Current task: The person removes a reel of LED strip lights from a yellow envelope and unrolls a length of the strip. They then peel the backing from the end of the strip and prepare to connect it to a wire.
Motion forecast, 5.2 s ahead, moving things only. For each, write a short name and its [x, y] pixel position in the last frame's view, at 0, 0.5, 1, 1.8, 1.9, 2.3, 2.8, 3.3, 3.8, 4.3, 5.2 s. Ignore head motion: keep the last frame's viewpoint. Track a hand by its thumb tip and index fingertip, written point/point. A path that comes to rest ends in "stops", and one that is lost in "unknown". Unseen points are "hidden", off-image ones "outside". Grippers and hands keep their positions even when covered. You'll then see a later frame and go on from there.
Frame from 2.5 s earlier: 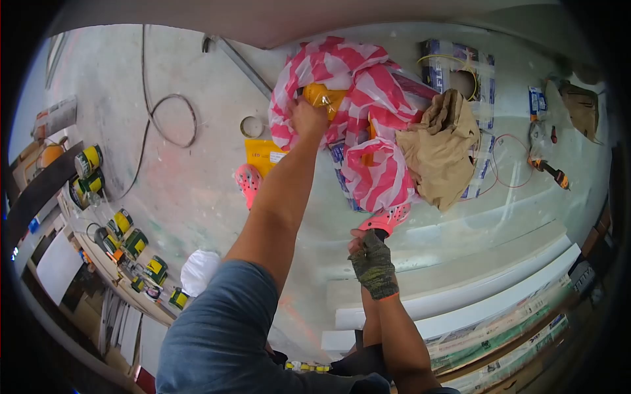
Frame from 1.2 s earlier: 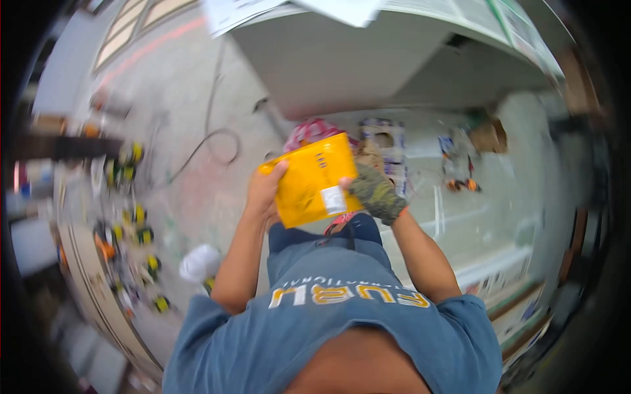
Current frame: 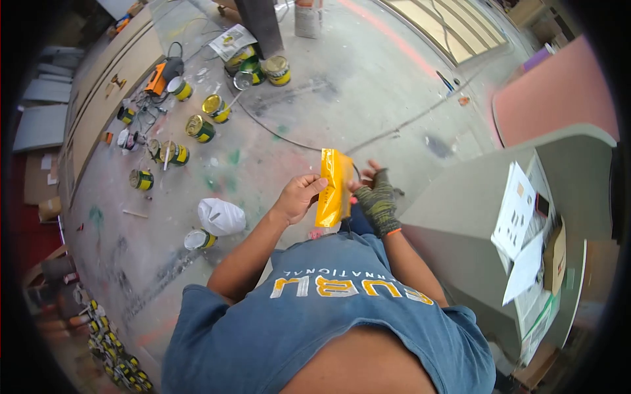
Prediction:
yellow LED envelope: [334, 187] [366, 51] outside outside outside outside outside outside outside [387, 187] [387, 187]
left hand: [322, 180]/[330, 183] [343, 52]/[334, 47] outside/[367, 1] outside outside outside outside outside outside outside outside
right hand: [346, 185]/[357, 166] [384, 49]/[372, 54] outside/[370, 1] outside outside outside outside outside outside [377, 73]/[372, 80] outside

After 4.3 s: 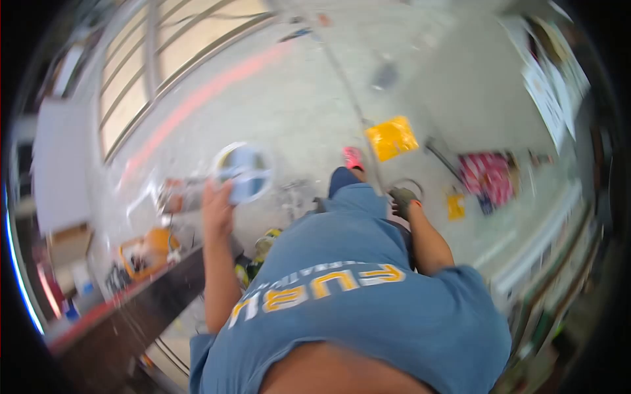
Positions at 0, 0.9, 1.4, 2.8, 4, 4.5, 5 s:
white reel of LED strip: [243, 173] [109, 98] [80, 131] [57, 126] [69, 115] [74, 122] [66, 102]
left hand: [229, 183]/[223, 170] [113, 105]/[111, 100] [79, 137]/[78, 136] [59, 126]/[57, 128] [70, 117]/[68, 108] [76, 122]/[77, 122] [77, 124]/[79, 127]
right hand: [388, 189]/[389, 194] [106, 95]/[104, 94] [71, 121]/[74, 123] [55, 124]/[54, 121] [68, 110]/[72, 104] [69, 119]/[74, 111] [64, 100]/[68, 100]

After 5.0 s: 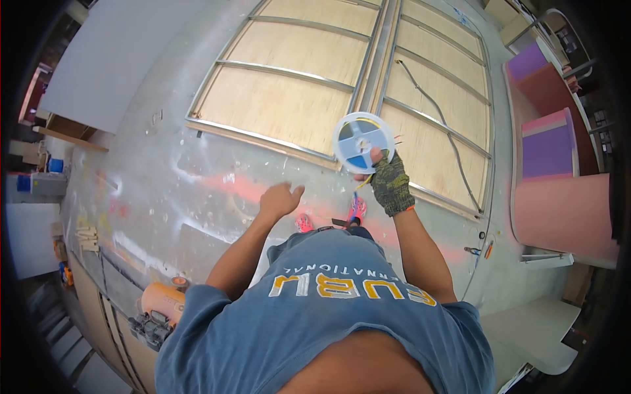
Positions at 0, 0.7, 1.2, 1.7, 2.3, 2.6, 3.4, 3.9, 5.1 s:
white reel of LED strip: [364, 143] [298, 223] [293, 221] [232, 218] [221, 266] [216, 237] [160, 209] [100, 170] [136, 19]
left hand: [301, 190]/[286, 184] [301, 216]/[303, 210] [289, 218]/[290, 211] [239, 220]/[235, 216] [239, 266]/[234, 265] [229, 241]/[225, 241] [174, 218]/[173, 223] [105, 176]/[105, 181] [138, 21]/[138, 22]
right hand: [377, 145]/[369, 144] [423, 196]/[426, 196] [474, 226]/[475, 228] [475, 221]/[484, 214] [426, 160]/[424, 153] [425, 117]/[428, 112] [221, 82]/[223, 86] [173, 81]/[177, 84] [175, 14]/[174, 17]

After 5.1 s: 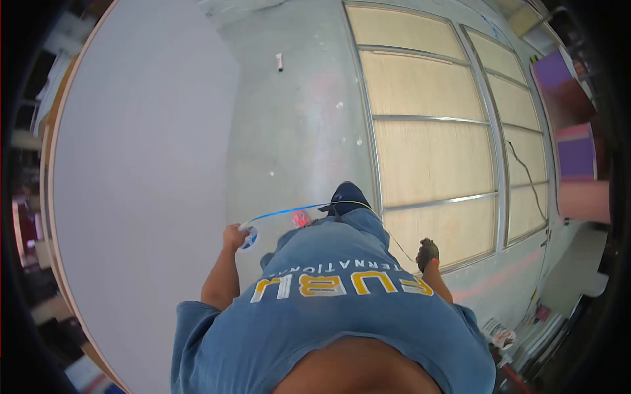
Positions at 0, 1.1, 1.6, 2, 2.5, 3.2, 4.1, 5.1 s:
white reel of LED strip: [246, 236] [245, 17] outside outside outside outside [428, 173] [452, 320]
left hand: [249, 232]/[245, 231] [244, 28]/[238, 30] outside outside outside [339, 6]/[341, 11] [421, 177]/[424, 177] [442, 301]/[444, 295]
right hand: [425, 239]/[421, 241] [374, 19]/[372, 22] outside outside outside [259, 6]/[262, 13] [275, 252]/[279, 247] outside

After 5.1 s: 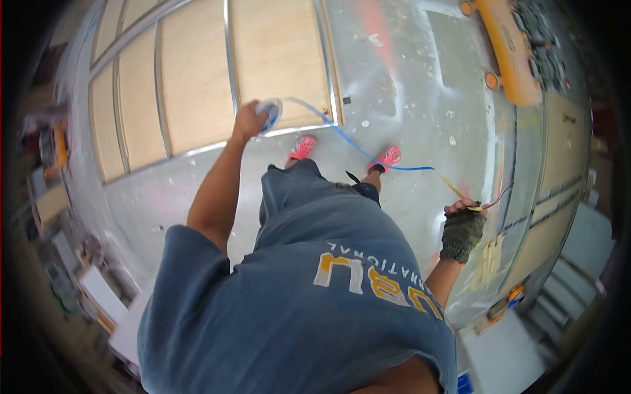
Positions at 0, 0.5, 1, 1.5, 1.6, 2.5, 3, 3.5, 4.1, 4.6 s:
white reel of LED strip: [267, 114] [371, 205] [393, 88] [426, 11] [436, 2] [361, 34] stops
left hand: [266, 113]/[261, 108] [348, 210]/[343, 208] [374, 99]/[367, 99] [409, 22]/[399, 22] [419, 14]/[405, 15] [466, 13]/[459, 11] [471, 4]/[468, 6] [484, 7]/[483, 8] [483, 7]/[478, 7] unknown
right hand: [486, 205]/[467, 201] [525, 130]/[524, 121] [508, 20]/[500, 18] outside unknown

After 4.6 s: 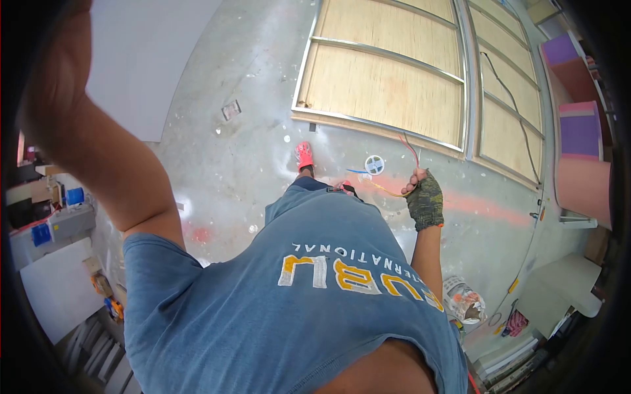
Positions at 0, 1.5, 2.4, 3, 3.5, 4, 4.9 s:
right hand: [421, 169]/[415, 174] [393, 163]/[390, 168] [297, 134]/[299, 141] [303, 162]/[304, 169] [280, 162]/[285, 166] [268, 147]/[272, 152] [282, 183]/[281, 187]

